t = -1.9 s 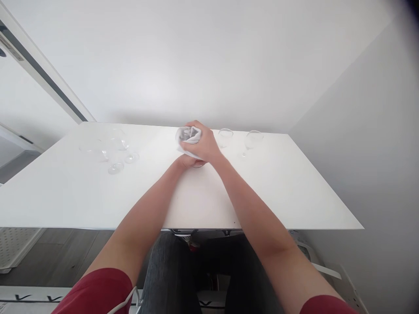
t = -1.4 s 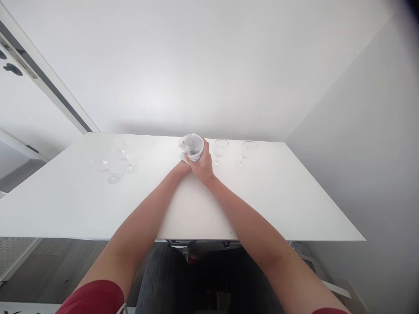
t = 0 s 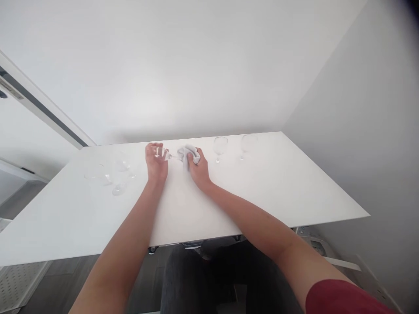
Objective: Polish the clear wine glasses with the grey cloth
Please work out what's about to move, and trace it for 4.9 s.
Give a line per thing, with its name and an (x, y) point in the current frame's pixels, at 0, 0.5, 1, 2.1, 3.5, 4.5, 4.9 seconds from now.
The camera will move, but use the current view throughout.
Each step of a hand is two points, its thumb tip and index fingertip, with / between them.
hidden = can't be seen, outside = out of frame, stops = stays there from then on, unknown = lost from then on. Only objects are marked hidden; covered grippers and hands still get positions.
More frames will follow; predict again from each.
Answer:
grey cloth: (189, 156) (191, 167) (190, 169) (204, 182) (248, 207) (179, 161) (178, 163)
clear wine glass: (164, 154) (172, 156) (171, 156) (181, 156) (257, 162) stops
clear wine glass: (103, 177) (103, 177) (103, 177) (103, 177) (103, 177) (173, 136) (168, 153)
left hand: (153, 145)/(157, 147) (167, 152)/(161, 149) (169, 152)/(163, 149) (162, 147)/(170, 141) (181, 151)/(170, 163) (160, 145)/(174, 148) (156, 143)/(171, 145)
right hand: (186, 152)/(186, 152) (192, 151)/(190, 159) (190, 153)/(190, 159) (185, 184)/(181, 174) (245, 200)/(239, 193) (176, 165)/(170, 159) (175, 164)/(173, 162)

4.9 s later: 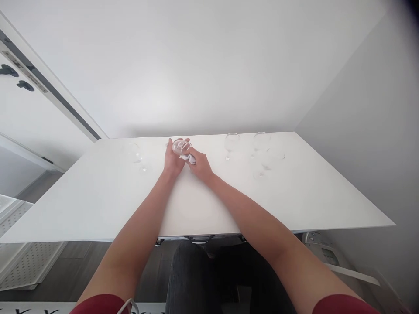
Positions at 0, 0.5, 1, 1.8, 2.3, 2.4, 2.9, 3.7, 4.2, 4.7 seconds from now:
grey cloth: (188, 158) (194, 159) (191, 156) (187, 152) (185, 154) (184, 153) (190, 147) (195, 146) (202, 147) (207, 145)
clear wine glass: (179, 147) (176, 155) (171, 147) (169, 147) (176, 147) (177, 146) (184, 142) (187, 141) (192, 146) (203, 150)
left hand: (168, 137)/(182, 140) (175, 140)/(180, 145) (164, 137)/(173, 143) (160, 136)/(170, 144) (167, 135)/(177, 142) (169, 135)/(178, 141) (182, 140)/(186, 138) (184, 141)/(187, 135) (183, 145)/(186, 142) (199, 157)/(193, 151)
right hand: (186, 159)/(184, 157) (195, 143)/(195, 146) unknown

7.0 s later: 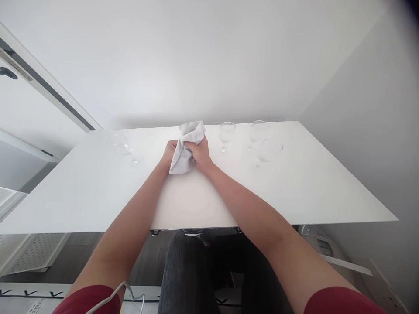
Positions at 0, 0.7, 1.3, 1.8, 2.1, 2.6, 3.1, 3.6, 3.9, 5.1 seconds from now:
grey cloth: (185, 147) (183, 148) (192, 141) (181, 147) (180, 151) (178, 157) (178, 155) (183, 141) (187, 153) (181, 157)
clear wine glass: (187, 140) (170, 132) (159, 130) (169, 131) (170, 132) (170, 131) (171, 131) (163, 127) (179, 135) (182, 139)
right hand: (184, 139)/(190, 133) (186, 142)/(185, 139) (196, 139)/(198, 135) (179, 143)/(186, 139) (178, 140)/(180, 145) (179, 138)/(181, 145) (175, 144)/(177, 147) (191, 132)/(188, 136) (184, 137)/(186, 146) (182, 166)/(182, 159)

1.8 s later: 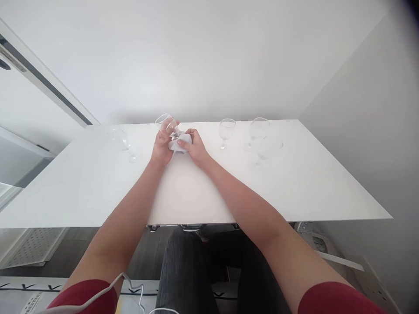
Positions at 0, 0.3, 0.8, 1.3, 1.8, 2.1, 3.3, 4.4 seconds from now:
grey cloth: (180, 142) (179, 147) (176, 152) (177, 150) (183, 137) (186, 148) (180, 152) (227, 178)
clear wine glass: (168, 126) (169, 126) (169, 126) (170, 125) (162, 121) (178, 130) (181, 134) (233, 148)
left hand: (164, 127)/(173, 120) (163, 123)/(175, 121) (161, 122)/(178, 124) (162, 122)/(178, 123) (163, 128)/(169, 114) (180, 136)/(179, 121) (173, 125)/(181, 124) (185, 132)/(175, 146)
right hand: (178, 137)/(185, 134) (177, 135)/(179, 141) (179, 133)/(180, 140) (174, 139)/(176, 142) (191, 127)/(187, 131) (183, 132)/(185, 142) (181, 161)/(181, 155) (229, 183)/(222, 164)

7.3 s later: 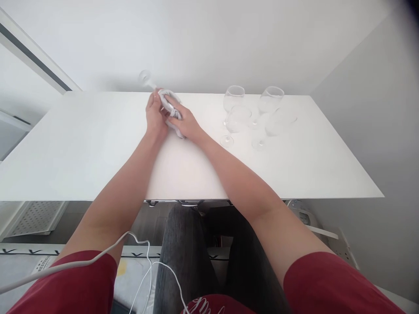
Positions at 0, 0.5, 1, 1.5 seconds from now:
grey cloth: (172, 111) (172, 112) (173, 114) (191, 104)
clear wine glass: (162, 97) (163, 96) (164, 97) (182, 96)
left hand: (153, 90)/(160, 93) (157, 87)/(165, 91) (157, 86)/(170, 98) (159, 87)/(170, 90)
right hand: (164, 110)/(163, 98) (164, 111)/(162, 97) (166, 107)/(165, 100) (197, 86)/(186, 93)

